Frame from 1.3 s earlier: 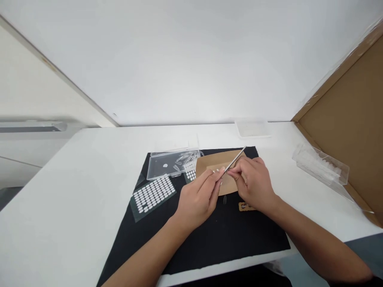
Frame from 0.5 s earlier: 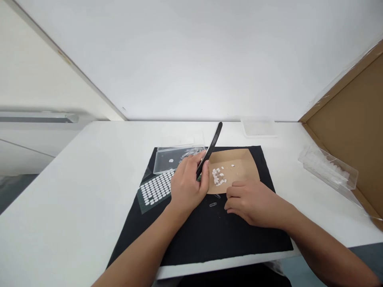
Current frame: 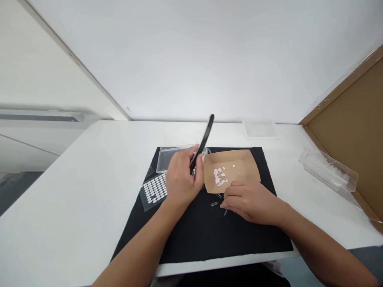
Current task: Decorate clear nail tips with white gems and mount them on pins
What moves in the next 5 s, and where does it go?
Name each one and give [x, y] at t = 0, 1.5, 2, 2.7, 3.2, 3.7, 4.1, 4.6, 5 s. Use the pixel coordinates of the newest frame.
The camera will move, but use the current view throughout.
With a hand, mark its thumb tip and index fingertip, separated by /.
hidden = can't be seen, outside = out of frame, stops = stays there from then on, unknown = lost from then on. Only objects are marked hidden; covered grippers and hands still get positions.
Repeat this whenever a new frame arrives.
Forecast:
black curved nail file: [203, 143] [122, 126] [128, 127] [214, 150] [226, 164] [217, 157] [211, 153] [211, 153] [215, 153]
clear nail tip: hidden hidden hidden [234, 158] [234, 174] [231, 176] [230, 176] [232, 176] [234, 183]
left hand: [198, 157]/[197, 147] [137, 141]/[125, 134] [141, 144]/[129, 135] [209, 171]/[217, 164] [224, 181]/[230, 174] [224, 178]/[230, 174] [223, 178]/[229, 176] [227, 177]/[229, 176] [231, 182]/[233, 179]
right hand: [227, 205]/[224, 208] [179, 162]/[178, 161] [184, 164]/[181, 165] [232, 161]/[232, 157] [236, 178]/[235, 172] [232, 182]/[231, 176] [234, 176]/[229, 175] [233, 177]/[231, 179] [232, 184]/[234, 188]

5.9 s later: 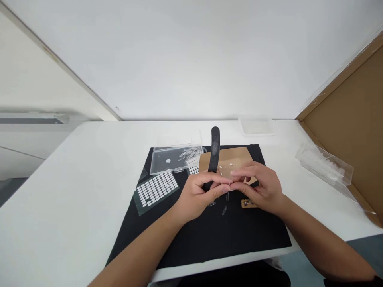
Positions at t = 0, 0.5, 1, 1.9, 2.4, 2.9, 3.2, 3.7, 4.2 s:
black curved nail file: [215, 155] [216, 156] [218, 157] [207, 151] [192, 145] [195, 144] [196, 144] [195, 145] [191, 143]
clear nail tip: [230, 185] [229, 186] [231, 186] [228, 194] [226, 205] [228, 210] [231, 216] [229, 211] [224, 204]
left hand: [229, 187]/[231, 183] [229, 184]/[230, 184] [230, 187]/[232, 185] [221, 174]/[222, 174] [212, 165]/[212, 164] [215, 168]/[216, 167] [216, 167]/[215, 167] [216, 169]/[215, 168] [213, 166]/[213, 165]
right hand: [232, 186]/[230, 177] [227, 192]/[228, 178] [227, 193]/[230, 179] [225, 204]/[229, 189] [226, 211]/[226, 200] [229, 215]/[229, 205] [234, 222]/[233, 211] [233, 219]/[231, 208] [224, 209]/[223, 200]

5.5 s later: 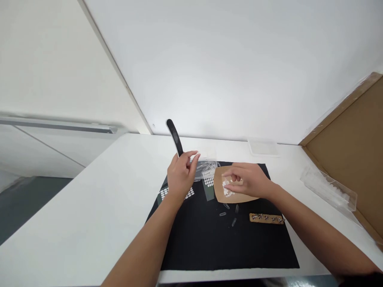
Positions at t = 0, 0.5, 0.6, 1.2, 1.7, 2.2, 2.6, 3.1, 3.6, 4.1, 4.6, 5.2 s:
black curved nail file: [177, 141] [179, 141] [179, 144] [216, 158] [224, 163] [225, 164] [226, 165] [228, 167] [229, 168] [231, 170] [232, 174] [229, 172]
clear nail tip: [224, 182] [208, 157] [212, 157] [232, 181] [239, 185] [240, 187] [240, 187] [241, 187] [239, 190] stops
left hand: [198, 155]/[196, 153] [199, 157]/[199, 154] [201, 156]/[202, 156] [231, 178]/[231, 181] [237, 186]/[239, 187] [236, 187]/[239, 186] [237, 189]/[238, 188] stops
right hand: [226, 186]/[225, 178] [209, 159]/[209, 156] [212, 160]/[213, 158] [231, 183]/[233, 181] [239, 188]/[236, 187] [240, 189]/[242, 191] [243, 190]/[244, 191] [246, 189]/[246, 190] [242, 192]/[241, 190] [242, 190]/[244, 191] [243, 191]/[245, 193] [245, 190]/[242, 193]

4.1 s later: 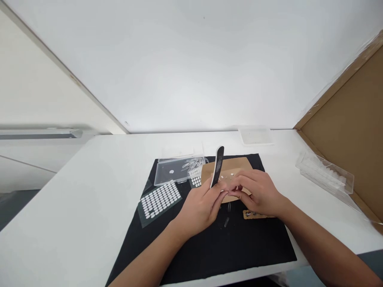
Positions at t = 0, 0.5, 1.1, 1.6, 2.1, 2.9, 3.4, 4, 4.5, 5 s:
black curved nail file: [217, 168] [218, 174] [215, 171] [220, 170] [229, 172] stops
clear nail tip: [228, 191] [229, 193] [228, 190] [238, 179] [239, 176] [238, 171] [236, 172] [236, 174] [235, 174] [233, 177]
left hand: [223, 193]/[228, 188] [222, 196]/[228, 192] [223, 192]/[226, 189] [216, 188]/[221, 173] [220, 188]/[229, 176] [221, 188]/[222, 186] [221, 189]/[227, 174] [221, 188]/[225, 174] [221, 188]/[225, 178] [222, 189]/[225, 179]
right hand: [230, 191]/[233, 191] [231, 193]/[234, 194] [234, 190]/[232, 193] [242, 180]/[241, 186] [244, 176]/[239, 179] [241, 172]/[239, 175] [240, 172]/[240, 178] [239, 173]/[235, 175] [239, 173]/[244, 181] [238, 175]/[242, 184]

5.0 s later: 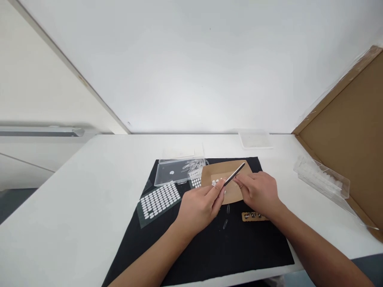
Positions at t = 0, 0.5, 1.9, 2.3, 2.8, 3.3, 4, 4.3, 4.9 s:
clear nail tip: [233, 179] [235, 177] [234, 177] [235, 175] [237, 173] [241, 173] [240, 170] [237, 173] [237, 173]
right hand: [238, 177]/[242, 186] [239, 176]/[242, 185] [239, 176]/[238, 181] [239, 175]/[239, 180] [241, 174]/[239, 179] [243, 173]/[242, 179] [244, 171]/[242, 177] [241, 173]/[245, 186] [240, 174]/[243, 184]

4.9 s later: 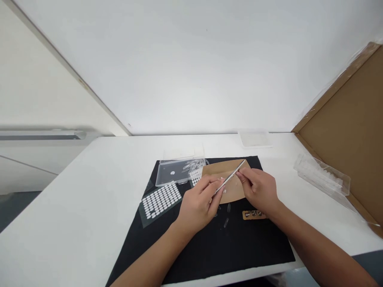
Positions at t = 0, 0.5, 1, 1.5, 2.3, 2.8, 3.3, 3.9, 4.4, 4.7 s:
clear nail tip: [236, 172] [236, 171] [230, 180] [230, 186] [231, 183] [234, 175] [235, 176] [233, 177] [232, 176] [234, 173]
left hand: [221, 188]/[227, 183] [223, 187]/[227, 190] [220, 185]/[224, 174] [223, 188]/[230, 185] [222, 186]/[220, 172] [224, 185]/[230, 179] stops
right hand: [239, 173]/[242, 183] [239, 173]/[243, 184] [233, 179]/[232, 182] [229, 186]/[231, 189] [235, 182]/[234, 185] [238, 175]/[238, 180] [237, 177]/[241, 182] stops

